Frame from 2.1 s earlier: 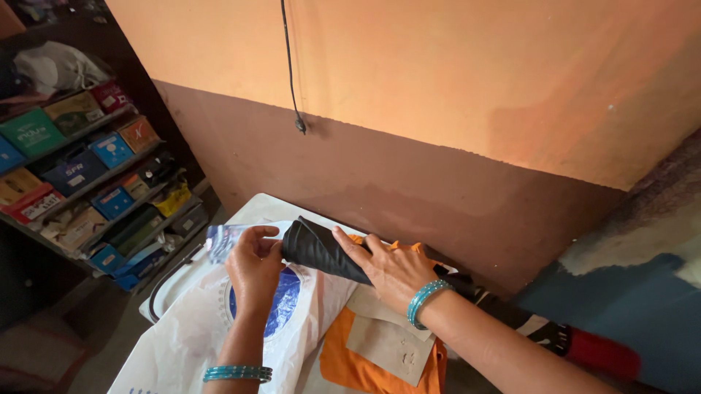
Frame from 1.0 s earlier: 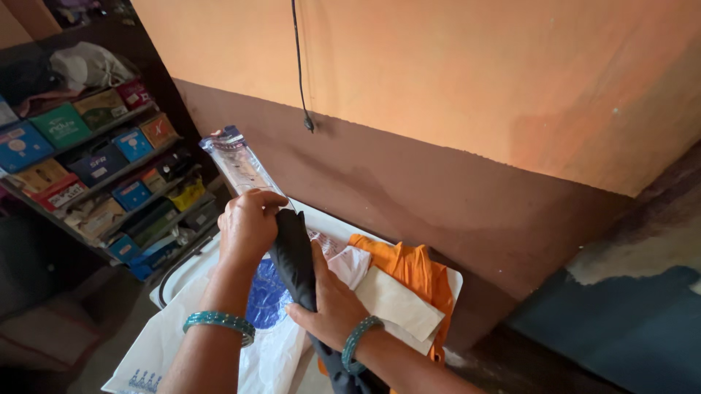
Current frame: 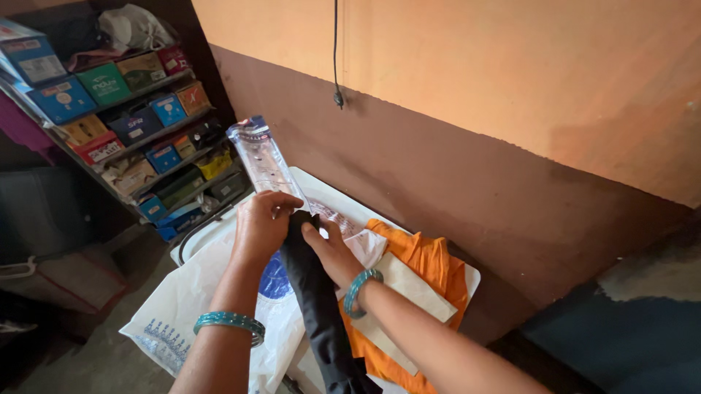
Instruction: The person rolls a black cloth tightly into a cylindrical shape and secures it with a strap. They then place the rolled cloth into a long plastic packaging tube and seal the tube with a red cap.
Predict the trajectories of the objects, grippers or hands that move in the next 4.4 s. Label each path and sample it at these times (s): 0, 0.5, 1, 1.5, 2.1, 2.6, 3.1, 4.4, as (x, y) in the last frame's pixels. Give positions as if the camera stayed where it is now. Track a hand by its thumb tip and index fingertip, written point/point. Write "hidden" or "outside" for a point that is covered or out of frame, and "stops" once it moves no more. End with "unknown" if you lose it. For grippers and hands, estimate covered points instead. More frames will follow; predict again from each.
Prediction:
rolled black cloth (folded umbrella): (321, 312) (322, 311) (321, 306) (320, 301) (319, 294) (318, 291) (318, 291) (318, 297)
long printed plastic packaging sleeve: (265, 164) (259, 151) (272, 161) (285, 181) (291, 184) (294, 189) (287, 187) (280, 189)
left hand: (285, 209)/(297, 198) (288, 209)/(299, 200) (287, 216)/(295, 203) (276, 223)/(271, 207) (283, 221)/(282, 217) (278, 217)/(276, 219) (280, 220)/(281, 202) (278, 214)/(277, 209)
right hand: (309, 228)/(315, 222) (302, 221)/(296, 217) (304, 220)/(301, 216) (309, 215)/(305, 213) (312, 211)/(307, 213) (309, 211)/(309, 217) (312, 211)/(307, 215) (297, 216)/(301, 219)

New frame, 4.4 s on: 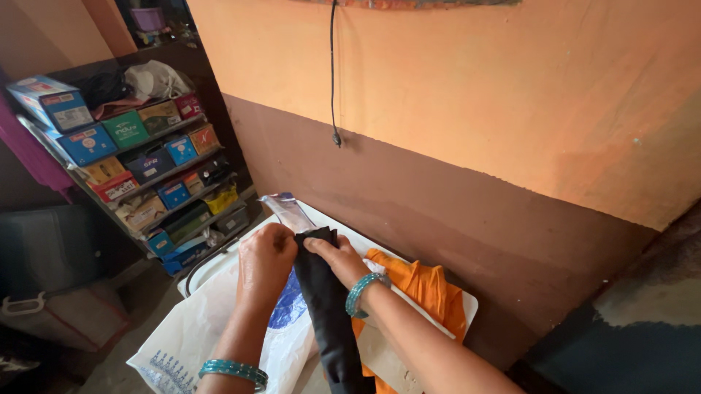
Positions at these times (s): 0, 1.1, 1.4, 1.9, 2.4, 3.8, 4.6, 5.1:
rolled black cloth (folded umbrella): (332, 320) (362, 369) (368, 376) (367, 377) (365, 391) (371, 381) (375, 379) (370, 386)
long printed plastic packaging sleeve: (289, 213) (281, 261) (276, 264) (274, 263) (277, 268) (279, 265) (264, 275) (259, 276)
left hand: (288, 238)/(287, 233) (292, 305)/(293, 303) (294, 313)/(292, 310) (289, 313)/(284, 310) (289, 312)/(284, 310) (312, 313)/(307, 315) (316, 319)/(313, 316) (309, 327)/(307, 322)
right hand: (307, 238)/(310, 241) (309, 309)/(332, 282) (312, 313)/(335, 288) (315, 318)/(326, 290) (309, 340)/(306, 298) (329, 335)/(341, 291) (344, 316)/(340, 308) (328, 333)/(339, 313)

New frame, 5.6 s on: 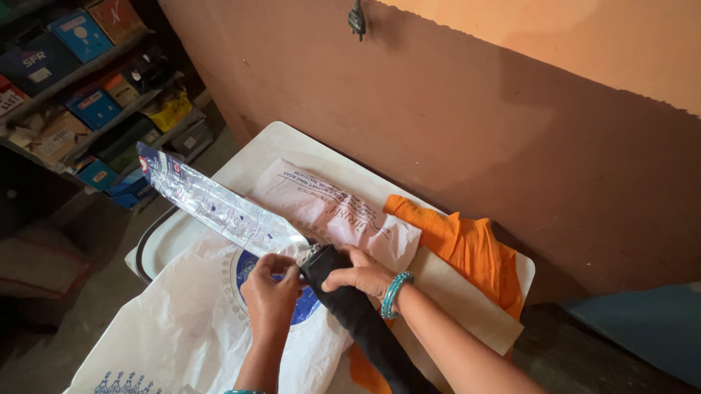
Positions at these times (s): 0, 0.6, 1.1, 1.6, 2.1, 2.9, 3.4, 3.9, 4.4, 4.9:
rolled black cloth (folded umbrella): (370, 331) (367, 332) (364, 330) (357, 333) (359, 337) (356, 338) (357, 339) (362, 339) (368, 327) (369, 330)
long printed plastic packaging sleeve: (221, 206) (228, 213) (230, 213) (233, 211) (224, 206) (223, 211) (222, 210) (227, 206) (208, 215) (181, 224)
left hand: (291, 265)/(292, 263) (307, 262)/(305, 262) (302, 266)/(304, 261) (296, 273)/(296, 269) (302, 271)/(298, 268) (301, 272)/(297, 267) (300, 270)/(295, 273) (305, 269)/(302, 268) (305, 269)/(302, 267) (312, 272)/(308, 271)
right hand: (329, 283)/(333, 256) (327, 264)/(349, 248) (327, 274)/(329, 250) (315, 274)/(325, 243) (315, 274)/(333, 242) (322, 272)/(320, 249) (318, 281)/(325, 257) (319, 282)/(330, 256) (338, 265)/(327, 254) (330, 270)/(329, 259)

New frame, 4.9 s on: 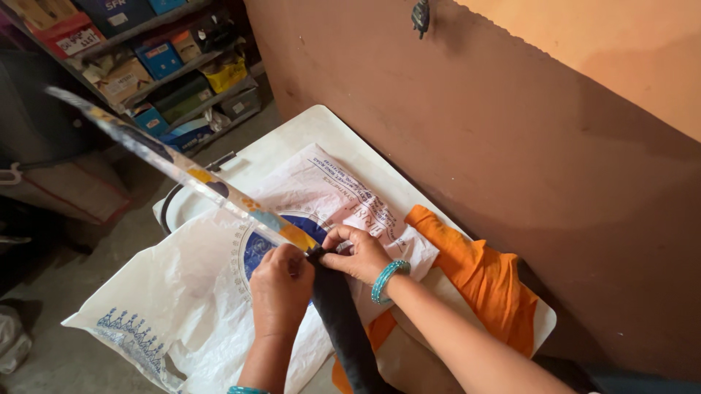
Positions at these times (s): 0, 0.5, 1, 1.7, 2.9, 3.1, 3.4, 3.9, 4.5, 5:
long printed plastic packaging sleeve: (192, 175) (159, 187) (172, 206) (191, 199) (208, 178) (207, 172) (208, 173) (218, 160) (223, 177) (225, 180)
left hand: (302, 259)/(299, 256) (304, 264)/(299, 258) (299, 265)/(296, 263) (318, 265)/(296, 265) (311, 258)/(296, 261) (311, 260)/(298, 264) (309, 265)/(301, 266) (310, 262)/(307, 254) (306, 263)/(315, 262) (297, 264)/(311, 259)
right hand: (324, 260)/(327, 249) (320, 258)/(326, 250) (334, 250)/(319, 238) (326, 257)/(320, 249) (321, 253)/(322, 245) (323, 254)/(323, 246) (324, 253)/(326, 245) (325, 255)/(324, 247) (325, 256)/(314, 239) (326, 250)/(316, 244)

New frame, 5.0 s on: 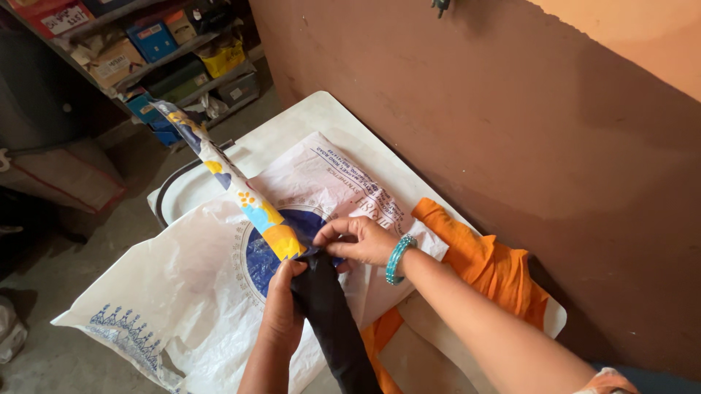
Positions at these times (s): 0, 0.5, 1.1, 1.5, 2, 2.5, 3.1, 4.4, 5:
rolled black cloth (folded umbrella): (338, 332) (338, 333) (336, 339) (343, 339) (339, 335) (341, 339) (349, 342) stops
long printed plastic packaging sleeve: (228, 177) (228, 177) (262, 158) (264, 162) (283, 158) (281, 164) (234, 175) (255, 154) (252, 161)
left hand: (297, 263)/(311, 259) (314, 262)/(318, 259) (314, 264)/(305, 257) (328, 263)/(312, 257) (291, 268)/(302, 254) (293, 268)/(290, 266) (303, 278)/(302, 274) stops
right hand: (327, 250)/(317, 244) (324, 252)/(320, 243) (330, 258)/(328, 250) (338, 256)/(332, 246) (341, 260)/(334, 253) (339, 260)/(333, 253) (343, 261)/(340, 255) (339, 263)/(336, 255) (316, 274)/(329, 247)

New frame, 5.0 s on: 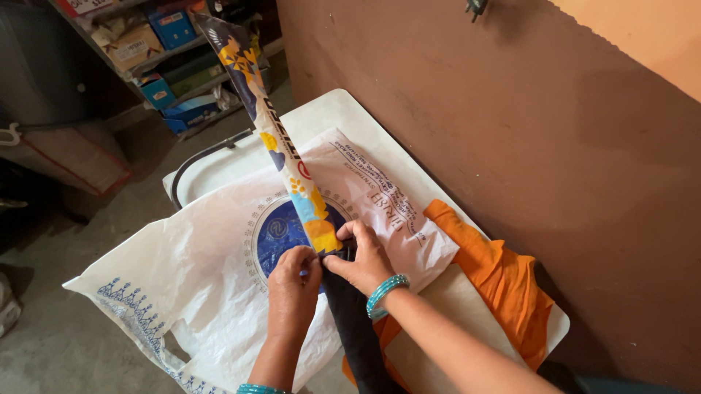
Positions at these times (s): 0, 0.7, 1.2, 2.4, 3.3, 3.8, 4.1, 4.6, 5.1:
rolled black cloth (folded umbrella): (354, 332) (355, 329) (347, 332) (351, 338) (349, 339) (350, 341) (354, 356) (357, 349) (340, 338)
long printed plastic packaging sleeve: (276, 140) (254, 139) (248, 135) (293, 133) (284, 140) (290, 141) (295, 158) (300, 155) (284, 152)
left hand: (317, 261)/(314, 256) (320, 267)/(317, 260) (329, 219)/(326, 235) (343, 253)/(341, 253) (343, 264)/(338, 261) (346, 269)/(341, 269) (350, 290)/(346, 286) (355, 290)/(343, 275) (338, 240)/(327, 235)
right hand: (327, 260)/(342, 234) (327, 229)/(319, 235) (317, 265)/(332, 234) (347, 268)/(323, 245) (306, 268)/(303, 251) (312, 272)/(309, 256) (317, 289)/(315, 278) (305, 252)/(311, 234) (307, 262)/(311, 252)

